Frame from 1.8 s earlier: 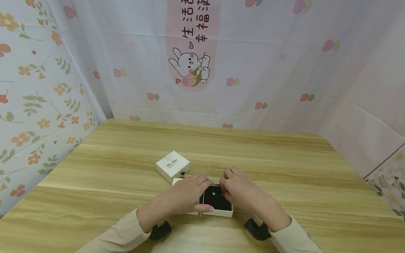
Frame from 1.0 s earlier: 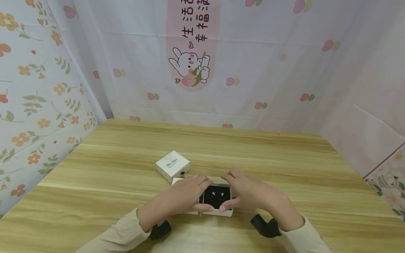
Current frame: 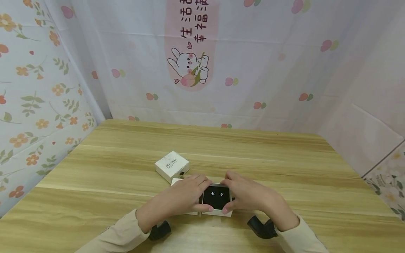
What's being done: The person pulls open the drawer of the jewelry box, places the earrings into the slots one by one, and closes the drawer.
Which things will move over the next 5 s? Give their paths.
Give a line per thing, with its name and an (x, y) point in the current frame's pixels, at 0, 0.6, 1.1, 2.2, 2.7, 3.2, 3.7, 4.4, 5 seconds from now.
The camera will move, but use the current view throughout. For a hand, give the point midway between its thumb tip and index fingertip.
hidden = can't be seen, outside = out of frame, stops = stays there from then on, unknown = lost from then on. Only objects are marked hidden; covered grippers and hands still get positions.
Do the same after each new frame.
left hand: (214, 197) (215, 195) (206, 194) (192, 197) (194, 197) stops

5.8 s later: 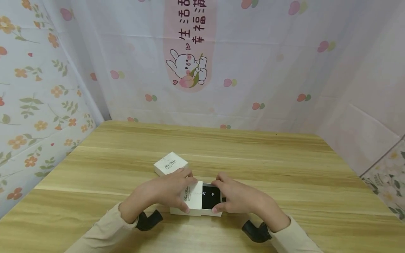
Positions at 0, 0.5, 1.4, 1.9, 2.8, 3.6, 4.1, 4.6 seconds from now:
white drawer-style jewelry box: (196, 198) (194, 199) (192, 198) (191, 199) (191, 199) stops
right hand: (214, 197) (210, 198) (205, 198) (217, 197) (216, 200) (210, 201) (208, 201) (206, 201)

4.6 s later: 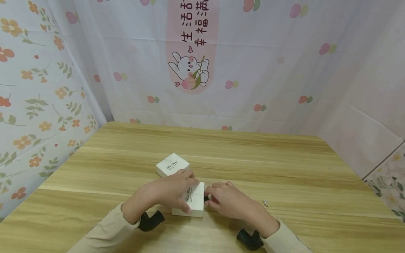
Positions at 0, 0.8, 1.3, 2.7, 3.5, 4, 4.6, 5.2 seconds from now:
white drawer-style jewelry box: (190, 199) (190, 199) (190, 199) (197, 196) (203, 194) (212, 192) (216, 186) (221, 179)
left hand: (197, 199) (197, 200) (199, 200) (203, 202) (208, 198) (212, 195) (214, 189) (219, 181)
right hand: (208, 202) (205, 195) (205, 195) (215, 198) (222, 199) (229, 202) (230, 202) (233, 190)

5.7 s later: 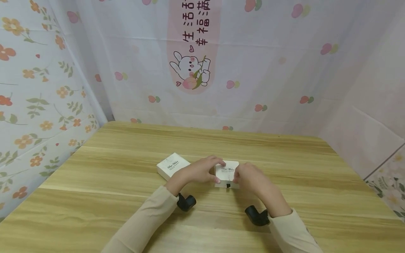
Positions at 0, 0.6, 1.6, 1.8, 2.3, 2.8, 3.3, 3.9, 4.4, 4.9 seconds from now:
white drawer-style jewelry box: (173, 167) (173, 167) (173, 167) (173, 167) (173, 167) (173, 167) (176, 167) (179, 169) (183, 171) (186, 174)
right hand: (239, 184) (240, 177) (240, 172) (240, 173) (237, 166) (219, 167) (203, 174) (192, 184) (193, 186) (195, 186)

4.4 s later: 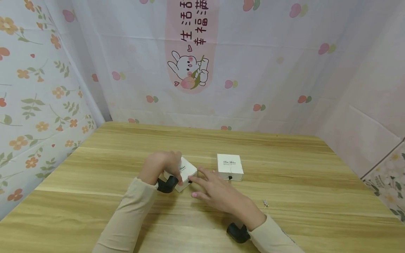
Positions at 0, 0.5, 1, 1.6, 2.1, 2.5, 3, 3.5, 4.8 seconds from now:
white drawer-style jewelry box: (182, 172) (185, 174) (189, 180) (192, 186) (195, 189) (196, 190) (197, 194) stops
left hand: (182, 175) (185, 176) (190, 183) (197, 197) (195, 192) (204, 193) stops
right hand: (192, 187) (194, 187) (199, 188) (204, 196) (209, 197) (210, 199) (211, 201) (212, 200) (218, 196)

